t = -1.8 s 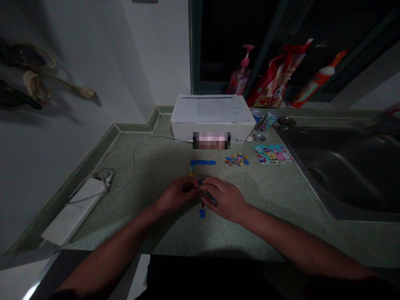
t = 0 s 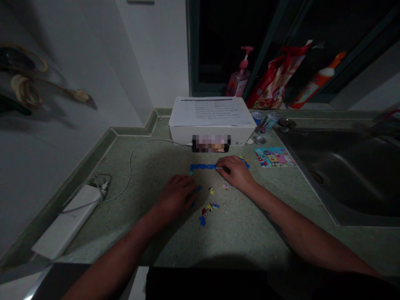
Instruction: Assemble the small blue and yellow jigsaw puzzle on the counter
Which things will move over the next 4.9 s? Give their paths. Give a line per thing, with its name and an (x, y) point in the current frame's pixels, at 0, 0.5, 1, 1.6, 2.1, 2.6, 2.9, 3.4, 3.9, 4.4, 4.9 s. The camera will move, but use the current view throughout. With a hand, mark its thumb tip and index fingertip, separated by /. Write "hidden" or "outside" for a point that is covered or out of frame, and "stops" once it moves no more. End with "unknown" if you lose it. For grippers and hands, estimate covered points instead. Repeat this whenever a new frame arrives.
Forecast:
left hand: (194, 193)/(199, 188) (194, 195)/(201, 191) (193, 193)/(200, 189) (191, 190)/(197, 187) (192, 190)/(198, 187) (189, 187)/(196, 186) (188, 186)/(195, 185) (187, 186)/(194, 185) (176, 177)/(180, 179) (178, 187)/(179, 190) (178, 192)/(182, 191)
right hand: (218, 169)/(215, 169) (218, 169)/(215, 170) (220, 168)/(215, 168) (221, 170)/(216, 170) (220, 170)/(214, 169) (220, 171)/(214, 168) (219, 171)/(213, 168) (219, 170)/(213, 167) (222, 168)/(216, 164) (223, 171)/(216, 170) (219, 176)/(212, 177)

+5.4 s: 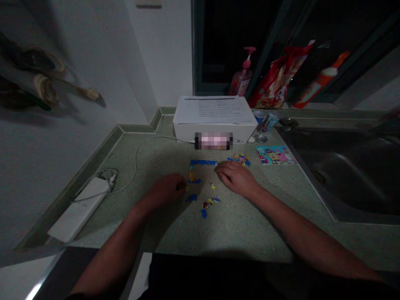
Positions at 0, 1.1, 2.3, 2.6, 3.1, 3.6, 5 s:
left hand: (181, 189)/(185, 190) (191, 198)/(194, 200) (194, 198)/(201, 203) (194, 198)/(199, 204) (182, 174)/(185, 175) (176, 170)/(179, 174) (176, 191)/(179, 192)
right hand: (219, 173)/(214, 174) (219, 173)/(213, 175) (225, 167)/(219, 168) (224, 169)/(217, 169) (246, 162)/(237, 160) (232, 172)/(224, 174) (231, 160)/(227, 154)

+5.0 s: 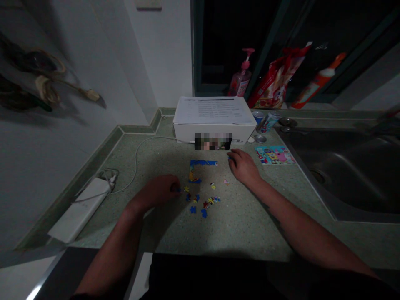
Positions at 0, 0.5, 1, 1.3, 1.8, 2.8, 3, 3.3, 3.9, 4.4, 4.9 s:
dark blue puzzle piece: (178, 190) (179, 190) (178, 189) (179, 189) (188, 184) (199, 190) (211, 175) (219, 163) stops
left hand: (177, 191)/(180, 192) (175, 187)/(180, 189) (177, 191)/(181, 192) (176, 191)/(179, 191) (183, 189)/(187, 190) (194, 188)/(196, 185) (191, 181)/(193, 178) (191, 184)/(197, 181) (191, 186)/(197, 182) stops
right hand: (231, 160)/(226, 154) (231, 160)/(227, 154) (230, 161)/(226, 154) (229, 162)/(225, 156) (207, 188)/(199, 186) (205, 196)/(197, 199) (214, 177)/(209, 178) (223, 165)/(220, 167) stops

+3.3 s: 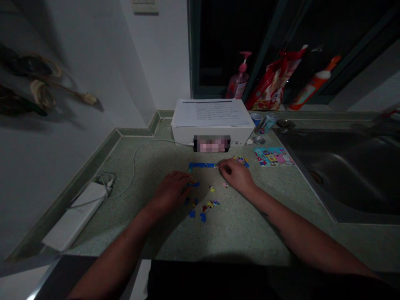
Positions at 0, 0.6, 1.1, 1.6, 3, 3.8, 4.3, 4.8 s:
left hand: (190, 187)/(196, 184) (189, 189)/(196, 185) (188, 190)/(198, 186) (189, 190)/(196, 185) (177, 181)/(180, 189) (179, 192)/(184, 196) (177, 192)/(179, 195) (181, 191)/(186, 194)

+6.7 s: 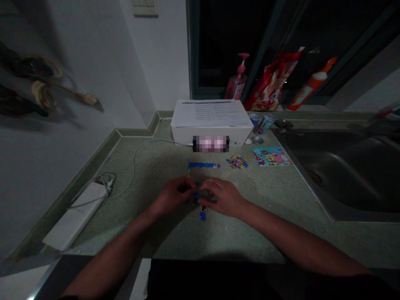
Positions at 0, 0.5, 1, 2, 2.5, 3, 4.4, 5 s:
blue puzzle piece: (196, 197) (198, 192) (198, 191) (222, 166) (221, 165) (220, 168) hidden hidden
left hand: (194, 190)/(194, 191) (195, 192)/(195, 192) (194, 193)/(197, 193) (191, 193)/(198, 185) (190, 193)/(197, 185) (186, 187)/(194, 182) (183, 185)/(191, 184) (185, 187)/(194, 185)
right hand: (199, 199)/(197, 193) (202, 197)/(196, 196) (203, 197)/(196, 200) (225, 167)/(220, 168) (225, 167)/(220, 167) (223, 170)/(218, 171) (206, 218)/(201, 213) (207, 220)/(201, 219)

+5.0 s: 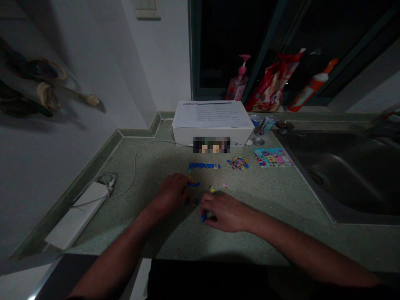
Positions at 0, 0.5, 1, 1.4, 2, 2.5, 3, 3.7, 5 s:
blue puzzle piece: (204, 217) (205, 198) (202, 197) (200, 194) (206, 185) (223, 164) stops
left hand: (185, 187)/(194, 186) (194, 193)/(199, 194) (197, 197)/(199, 200) (200, 196)/(197, 196) (193, 187)/(196, 185) (191, 188)/(197, 184) (193, 190)/(198, 186) stops
right hand: (207, 221)/(202, 220) (206, 200)/(203, 200) (203, 200)/(201, 199) (203, 201)/(198, 203) (210, 190)/(203, 190) (227, 167)/(223, 167) (226, 168)/(220, 169) (225, 169)/(219, 170) (230, 166)/(224, 163)

